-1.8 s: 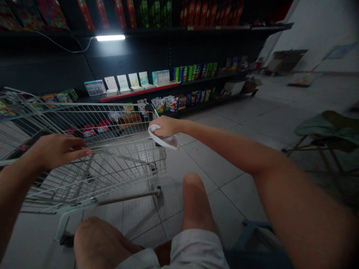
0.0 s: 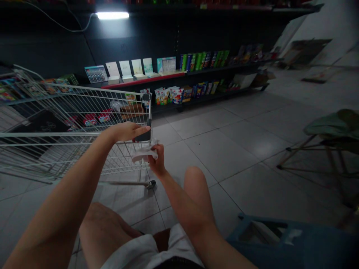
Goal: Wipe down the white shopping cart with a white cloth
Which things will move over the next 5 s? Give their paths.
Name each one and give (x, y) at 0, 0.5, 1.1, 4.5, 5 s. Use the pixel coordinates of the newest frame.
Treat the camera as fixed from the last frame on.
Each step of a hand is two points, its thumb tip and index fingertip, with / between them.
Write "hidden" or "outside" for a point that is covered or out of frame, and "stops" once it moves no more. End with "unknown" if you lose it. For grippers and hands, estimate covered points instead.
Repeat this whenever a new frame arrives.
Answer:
white cloth: (146, 153) (143, 134) (140, 110) (143, 156) (132, 156)
left hand: (151, 128)/(143, 136) (152, 127)/(143, 135) (150, 147)/(137, 141) (79, 168)/(81, 167) (62, 174)/(69, 170)

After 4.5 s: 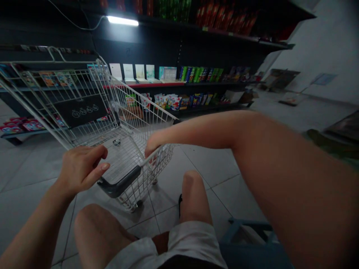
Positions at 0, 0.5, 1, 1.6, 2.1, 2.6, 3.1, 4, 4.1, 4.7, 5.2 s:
white wire shopping cart: (104, 134) (108, 136) (108, 137) (125, 135) (130, 133) (130, 132) (129, 134) (112, 129) (110, 128) (91, 130) (84, 128)
white cloth: (154, 158) (148, 157) (138, 156) (184, 138) (154, 166) (172, 150) (163, 163) (149, 126) (151, 125) (129, 140) (125, 141)
left hand: (108, 165)/(103, 164) (92, 169)/(91, 166) (114, 176)/(103, 170) (154, 167)/(140, 170) (160, 164)/(140, 164) (161, 161)/(140, 161) (164, 159)/(141, 159) (128, 154)/(113, 157) (127, 155)/(112, 156) (74, 165)/(62, 171) (123, 154)/(106, 155)

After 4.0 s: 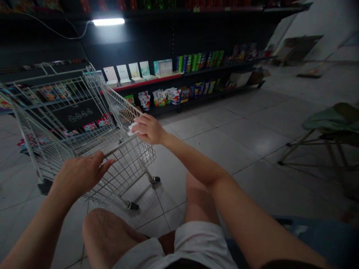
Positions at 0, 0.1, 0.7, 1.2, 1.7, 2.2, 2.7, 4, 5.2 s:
white wire shopping cart: (93, 137) (91, 136) (72, 141) (60, 141) (76, 136) (79, 134) hidden (69, 135) (118, 132)
white cloth: (134, 129) (137, 127) (112, 146) (105, 148) (129, 171) (140, 168) (132, 168) (105, 109) (133, 120)
left hand: (112, 161)/(100, 164) (111, 161)/(99, 164) (59, 177)/(52, 183) (103, 161)/(89, 164) (125, 144)/(118, 154) (126, 145)/(118, 155) unknown
right hand: (138, 129)/(133, 129) (134, 125)/(131, 127) (106, 148)/(106, 147) (92, 139)/(97, 143) (123, 178)/(123, 175) (137, 166)/(138, 167) (128, 161)/(130, 161) (102, 111)/(101, 110) (128, 132)/(125, 121)

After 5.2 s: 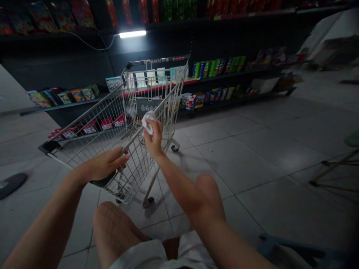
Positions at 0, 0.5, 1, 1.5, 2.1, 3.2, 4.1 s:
white wire shopping cart: (135, 131) (150, 127) (154, 126) (157, 127) (157, 125) (158, 123) (154, 124)
white cloth: (148, 122) (136, 163) (128, 176) (133, 169) (141, 170) (157, 133) (138, 121)
left hand: (128, 156)/(125, 162) (124, 151)/(122, 159) (121, 150)/(119, 157) (120, 149)/(119, 157) (120, 149)/(120, 156) (137, 128)/(138, 133) (136, 141)/(132, 140)
right hand: (142, 132)/(141, 122) (133, 171)/(131, 163) (122, 193)/(119, 193) (134, 178)/(131, 180) (141, 175)/(135, 177) (154, 139)/(152, 137) (138, 129)/(132, 125)

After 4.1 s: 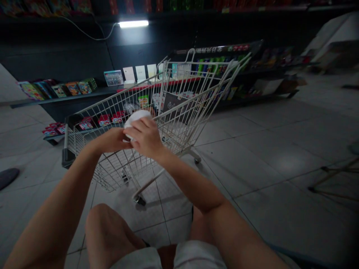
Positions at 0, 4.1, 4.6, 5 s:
white wire shopping cart: (154, 126) hidden (116, 136) (103, 136)
white cloth: (136, 122) (182, 133) (202, 84) (212, 51)
right hand: (136, 131)/(129, 127) (186, 130)/(182, 128) (194, 90)/(199, 81) (206, 63)/(200, 51)

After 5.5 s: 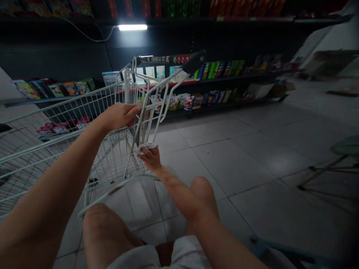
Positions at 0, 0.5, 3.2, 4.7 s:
white wire shopping cart: (95, 134) (94, 134) (88, 138) (64, 146)
white cloth: (146, 149) (144, 155) hidden (169, 71)
left hand: (140, 109)/(137, 119) (136, 110)/(135, 120) (154, 107)/(144, 117) (116, 117)/(111, 106)
right hand: (140, 156)/(137, 157) (143, 156)/(145, 157) unknown

